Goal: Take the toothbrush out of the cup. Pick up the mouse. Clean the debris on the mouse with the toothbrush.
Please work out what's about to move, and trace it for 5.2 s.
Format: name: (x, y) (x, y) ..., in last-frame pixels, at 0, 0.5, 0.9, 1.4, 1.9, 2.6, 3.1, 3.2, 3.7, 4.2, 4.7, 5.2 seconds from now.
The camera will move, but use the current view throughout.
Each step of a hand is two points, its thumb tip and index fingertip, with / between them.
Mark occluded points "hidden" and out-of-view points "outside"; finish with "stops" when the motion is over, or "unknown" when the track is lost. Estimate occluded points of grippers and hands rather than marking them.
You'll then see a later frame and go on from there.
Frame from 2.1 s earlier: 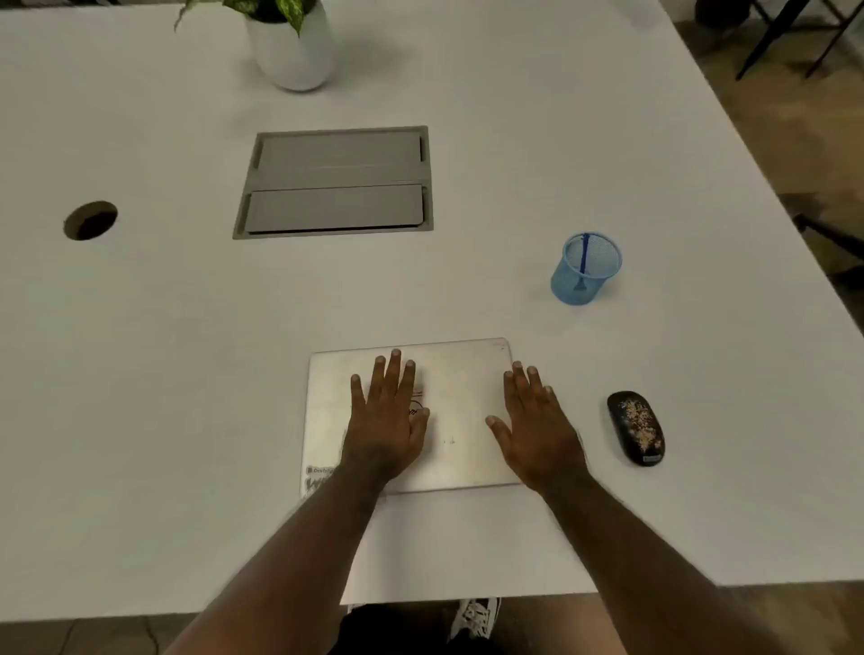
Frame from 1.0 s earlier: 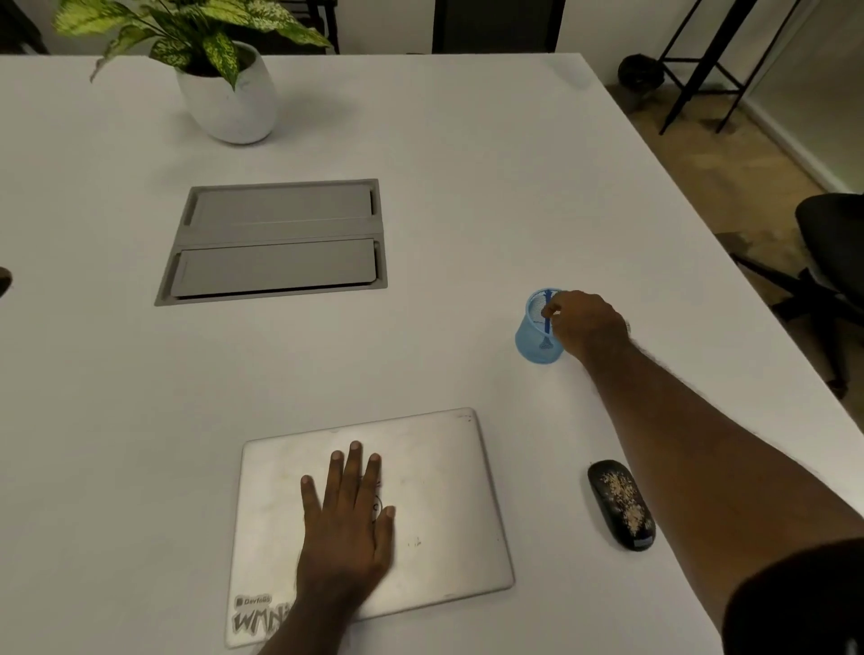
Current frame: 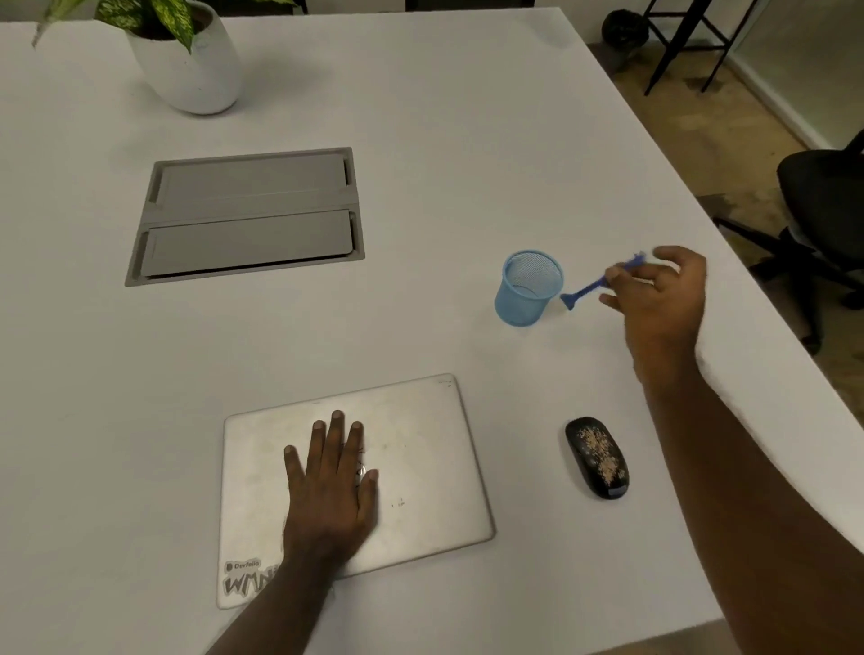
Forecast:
small blue brush with white bristles: (601, 282) (695, 452) (668, 436) (647, 427) (659, 437) (773, 493) outside outside hidden hidden hidden hidden
black Lenovo computer mouse: (597, 456) (597, 456) (597, 456) (597, 455) (605, 458) (680, 505) (766, 616) (789, 654) outside outside outside outside
left hand: (366, 476)/(353, 430) (492, 471)/(499, 433) (571, 470)/(561, 451) (579, 463)/(586, 453) (588, 455)/(580, 448) (652, 479)/(666, 476) (736, 569)/(798, 608) (755, 602)/outside outside outside outside outside
right hand: (614, 269)/(649, 251) (699, 476)/(698, 472) (661, 454)/(647, 449) (641, 445)/(632, 443) (651, 455)/(644, 453) (764, 526)/(755, 520) outside outside unknown

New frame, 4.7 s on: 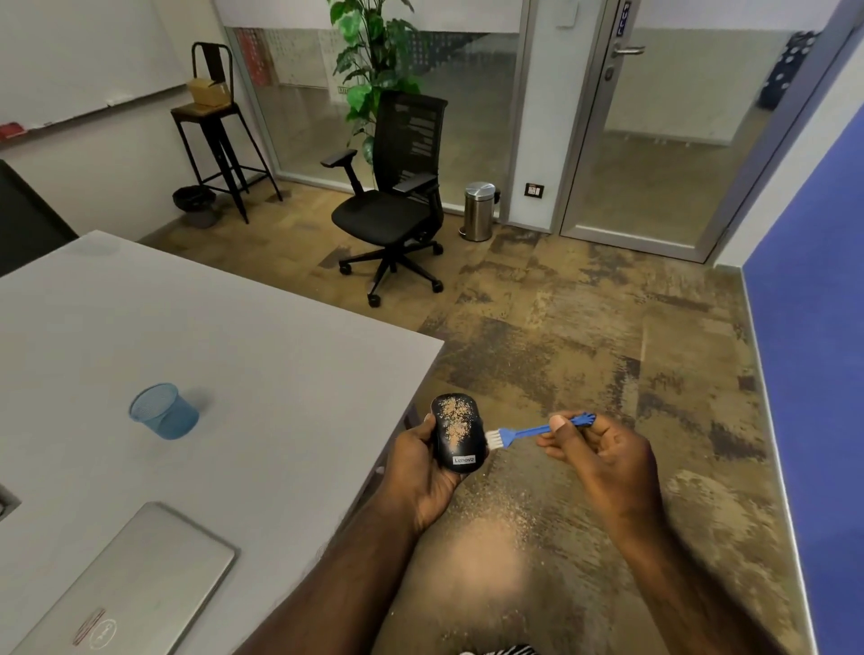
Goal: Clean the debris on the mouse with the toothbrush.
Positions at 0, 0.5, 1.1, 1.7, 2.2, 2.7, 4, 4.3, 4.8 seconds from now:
small blue brush with white bristles: (539, 431) (525, 439) (507, 438) (534, 446) (569, 436) (569, 422) (581, 397) (588, 405) (579, 411)
black Lenovo computer mouse: (459, 432) (472, 425) (476, 418) (477, 424) (488, 432) (499, 440) (510, 449) stops
left hand: (436, 417)/(470, 418) (449, 411)/(485, 412) (453, 405)/(487, 407) (454, 411)/(485, 411) (464, 418)/(495, 416) (476, 424)/(513, 429) (485, 431)/(523, 438) stops
right hand: (556, 421)/(553, 420) (543, 430)/(536, 426) (521, 439)/(516, 425) (547, 446)/(542, 435) (582, 433)/(581, 425) (581, 413)/(577, 401) (592, 390)/(589, 381) (600, 394)/(600, 390) (592, 399)/(591, 391)

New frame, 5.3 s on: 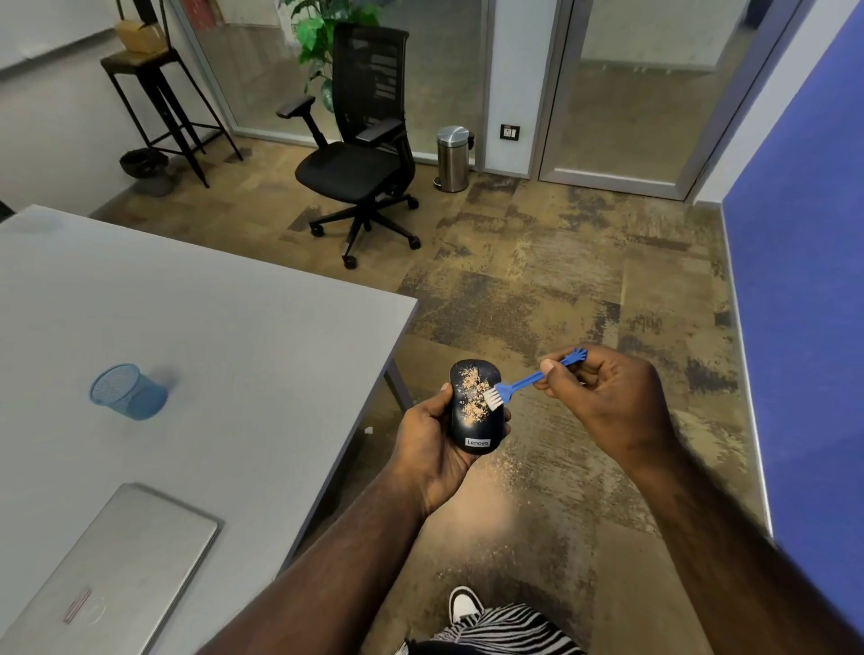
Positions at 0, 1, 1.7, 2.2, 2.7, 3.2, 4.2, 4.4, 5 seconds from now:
small blue brush with white bristles: (533, 377) (537, 358) (544, 353) (530, 364) (543, 371) (535, 393) (553, 382) (562, 382) (550, 395)
right hand: (544, 362)/(543, 358) (548, 346)/(548, 341) (555, 345)/(554, 335) (544, 358)/(537, 351) (557, 358)/(551, 356) (549, 378)/(540, 375) (572, 381)/(566, 371) (580, 373)/(572, 365) (570, 382)/(558, 375)

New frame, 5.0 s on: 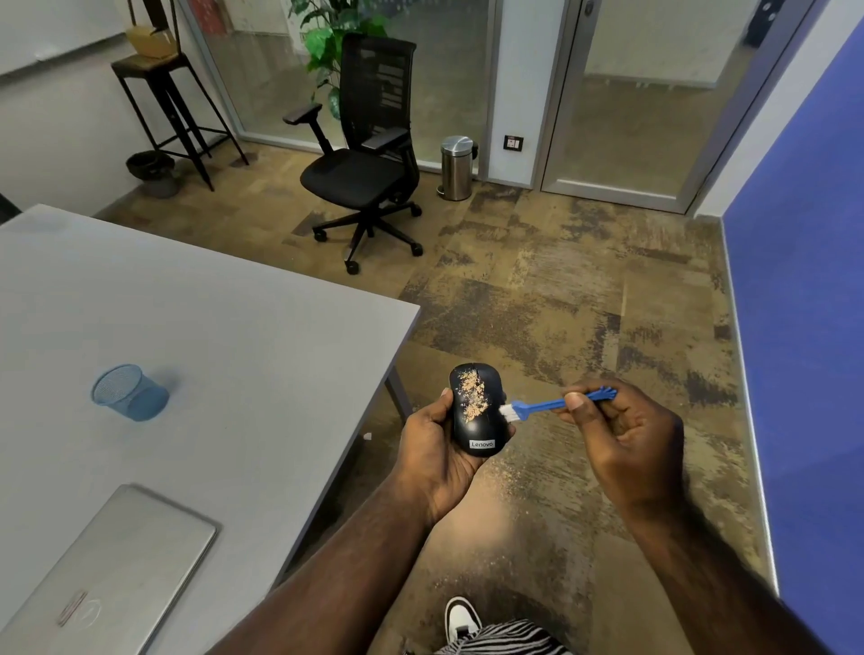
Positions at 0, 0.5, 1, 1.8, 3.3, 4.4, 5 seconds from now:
small blue brush with white bristles: (556, 404) (551, 410) (521, 414) (556, 369) (550, 376) (543, 355) (539, 365)
black Lenovo computer mouse: (478, 409) (470, 402) (478, 402) (481, 403) (479, 405) (489, 418) (494, 422)
left hand: (453, 394)/(491, 392) (445, 387)/(484, 384) (450, 386)/(489, 387) (454, 388)/(499, 391) (453, 390)/(497, 392) (464, 396)/(506, 405) (468, 401)/(513, 408)
right hand: (576, 392)/(564, 385) (568, 396)/(560, 388) (537, 409)/(529, 408) (572, 363)/(566, 352) (567, 370)/(560, 365) (557, 342)/(551, 341) (553, 346)/(547, 349)

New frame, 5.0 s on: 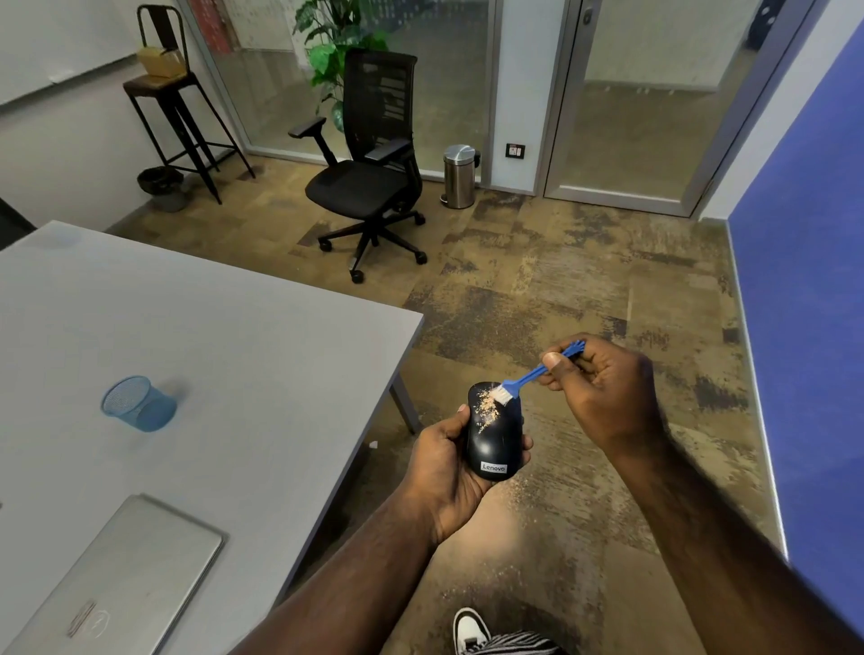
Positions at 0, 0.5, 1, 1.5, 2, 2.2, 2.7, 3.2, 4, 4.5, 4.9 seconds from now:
small blue brush with white bristles: (537, 373) (543, 369) (534, 363) (542, 372) (548, 380) (546, 390) (531, 416) (536, 380) (540, 378) (547, 370) (543, 387)
left hand: (468, 409)/(513, 416) (466, 408)/(514, 415) (468, 411)/(516, 420) (468, 408)/(514, 416) (463, 406)/(510, 415) (463, 405)/(510, 413) (457, 403)/(495, 406) (460, 405)/(502, 408) stops
right hand: (551, 353)/(545, 356) (557, 348)/(550, 351) (545, 348)/(539, 349) (554, 354)/(549, 355) (566, 359)/(559, 361) (561, 370)/(553, 370) (545, 399)/(536, 404) (552, 367)/(546, 366) (559, 361)/(551, 360) (561, 359)/(556, 358) (558, 368)/(551, 368)

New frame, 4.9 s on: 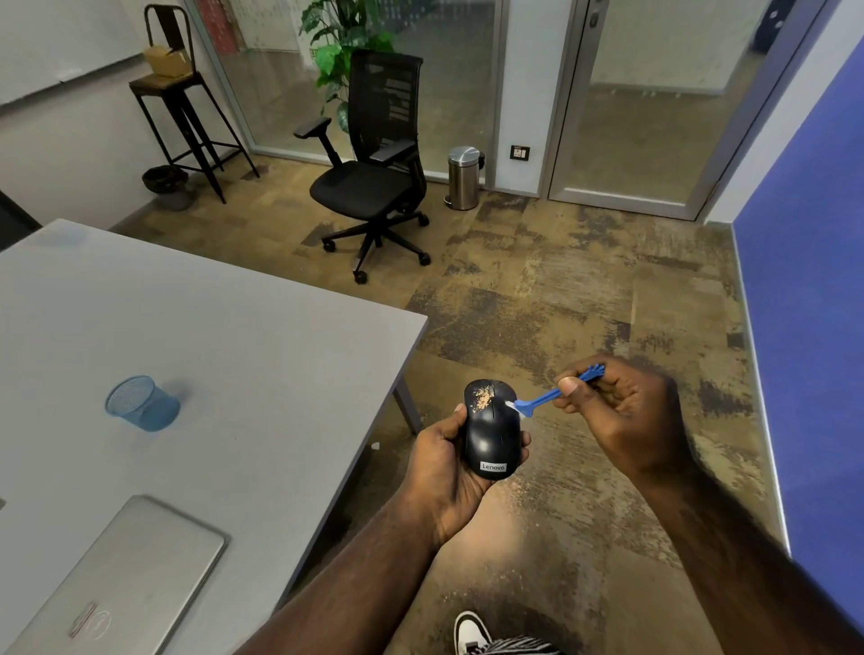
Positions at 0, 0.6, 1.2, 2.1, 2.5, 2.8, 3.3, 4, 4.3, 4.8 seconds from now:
small blue brush with white bristles: (552, 394) (545, 416) (543, 418) (546, 386) (550, 362) (547, 362) (536, 374) (550, 384) (544, 394) (547, 383)
left hand: (464, 410)/(509, 415) (461, 407)/(500, 408) (461, 408)/(502, 411) (469, 411)/(520, 424) (473, 412)/(526, 425) (472, 412)/(523, 424) stops
right hand: (567, 375)/(560, 375) (557, 395)/(551, 398) (553, 396)/(548, 400) (563, 364)/(552, 368) (563, 346)/(557, 347) (560, 348)/(555, 347) (550, 358)/(541, 356) (563, 367)/(555, 365) (556, 375)/(552, 374) (560, 368)/(554, 367)

